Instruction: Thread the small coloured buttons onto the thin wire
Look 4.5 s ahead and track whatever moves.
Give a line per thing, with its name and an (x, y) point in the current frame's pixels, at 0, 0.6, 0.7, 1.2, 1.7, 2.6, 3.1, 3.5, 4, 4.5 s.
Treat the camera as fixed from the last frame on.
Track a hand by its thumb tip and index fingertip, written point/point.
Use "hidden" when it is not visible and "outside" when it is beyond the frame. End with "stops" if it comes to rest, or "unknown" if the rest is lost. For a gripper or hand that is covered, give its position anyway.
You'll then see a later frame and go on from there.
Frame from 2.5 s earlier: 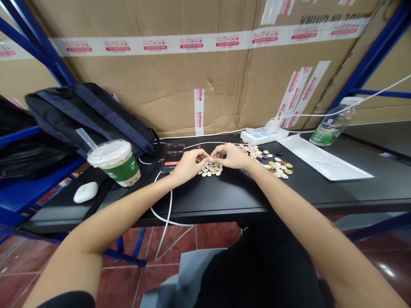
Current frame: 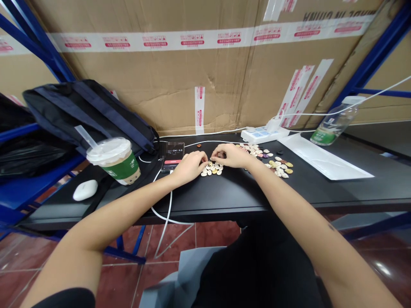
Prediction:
left hand: (208, 163)/(208, 163) (209, 161)/(210, 161) (209, 160)/(211, 160) (208, 156)/(210, 156) (210, 157)/(210, 158) (211, 156)/(212, 156) (208, 162)/(213, 163) (205, 161)/(214, 162) (202, 160)/(208, 161) (205, 162)/(210, 163)
right hand: (214, 159)/(212, 161) (212, 157)/(210, 155) (212, 158)/(210, 157) (211, 158)/(211, 155) (209, 161)/(211, 157) (212, 161)/(213, 156) (222, 157)/(222, 157) (220, 160)/(218, 161) (221, 163)/(218, 163) (216, 162)/(216, 161)

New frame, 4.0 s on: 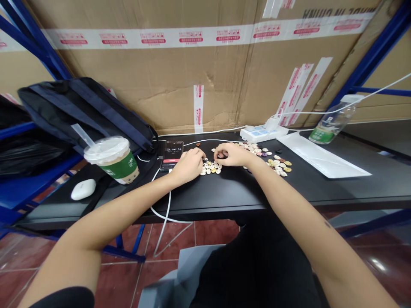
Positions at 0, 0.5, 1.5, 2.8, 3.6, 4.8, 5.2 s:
left hand: (201, 159)/(206, 159) (204, 161)/(209, 162) (206, 153)/(209, 155) (210, 154)/(206, 153) (212, 155)/(210, 154) (211, 164)/(211, 166) (209, 159)/(208, 161)
right hand: (219, 161)/(217, 162) (215, 160)/(215, 160) (211, 157)/(211, 153) (210, 162)/(212, 156) (211, 160)/(213, 154) (214, 156)/(213, 157) (212, 174)/(218, 169)

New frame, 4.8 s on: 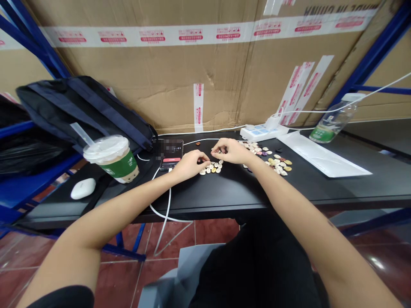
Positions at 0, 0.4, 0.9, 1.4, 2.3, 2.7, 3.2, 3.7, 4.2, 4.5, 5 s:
mustard yellow button: hidden hidden hidden (211, 161) (210, 154) stops
left hand: (211, 163)/(211, 165) (209, 158)/(208, 160) (210, 157)/(208, 158) (210, 155)/(209, 153) (212, 154)/(210, 154) (210, 152)/(209, 153) (210, 155)/(210, 158) (206, 159)/(207, 158) (205, 161)/(208, 162) (202, 158)/(208, 161) (207, 161)/(206, 163)
right hand: (214, 155)/(213, 156) (212, 173)/(218, 168) (213, 174)/(215, 169) (211, 168)/(212, 161) (210, 163)/(213, 147) (210, 159)/(213, 146) (210, 161)/(212, 150) (213, 156)/(214, 154) (215, 160)/(217, 161) (216, 164)/(219, 164) (215, 164)/(217, 161)

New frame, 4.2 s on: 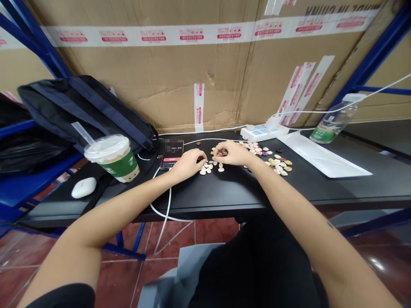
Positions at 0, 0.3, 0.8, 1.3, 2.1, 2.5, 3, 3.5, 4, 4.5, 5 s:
cream patterned button: (215, 163) (215, 163) (214, 162) (212, 155) (211, 155) (210, 155) (210, 154) (211, 154) (210, 152) (214, 155) (214, 156)
left hand: (206, 161)/(208, 162) (203, 158)/(208, 161) (207, 161)/(206, 162) (208, 156)/(209, 156) (209, 155)/(210, 154) (210, 155)/(210, 155) (211, 155)/(209, 154) (212, 154)/(210, 155) (212, 153)/(212, 153) (213, 168)/(211, 165) (213, 158)/(212, 157)
right hand: (215, 160)/(217, 161) (216, 164)/(219, 163) (215, 164)/(217, 161) (212, 158)/(214, 155) (211, 160)/(212, 157) (210, 160)/(211, 157) (210, 161)/(210, 156) (210, 159)/(209, 156) (211, 158)/(210, 156) (216, 154)/(214, 153) (214, 156)/(212, 157)

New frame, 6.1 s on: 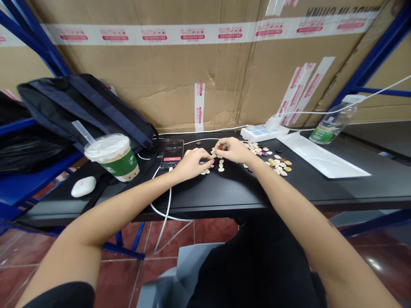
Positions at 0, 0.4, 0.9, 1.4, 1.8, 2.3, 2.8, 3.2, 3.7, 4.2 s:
white patterned button: hidden (211, 167) (209, 157) (209, 152) (210, 153) (210, 153) (210, 153) (215, 151) stops
left hand: (213, 162)/(215, 164) (212, 167)/(211, 167) (211, 159)/(212, 158) (209, 153)/(209, 151) (211, 154)/(210, 152) (211, 153)/(211, 152) (213, 154)/(212, 153) (201, 158)/(208, 154) (203, 161)/(208, 159) (204, 158)/(210, 156)
right hand: (216, 153)/(215, 154) (215, 153)/(215, 153) (215, 153)/(217, 152) (213, 159)/(210, 154) (212, 160)/(210, 155) (211, 158)/(210, 153) (212, 158)/(211, 153) (216, 153)/(215, 152) (219, 152)/(218, 153) (219, 160)/(224, 161)

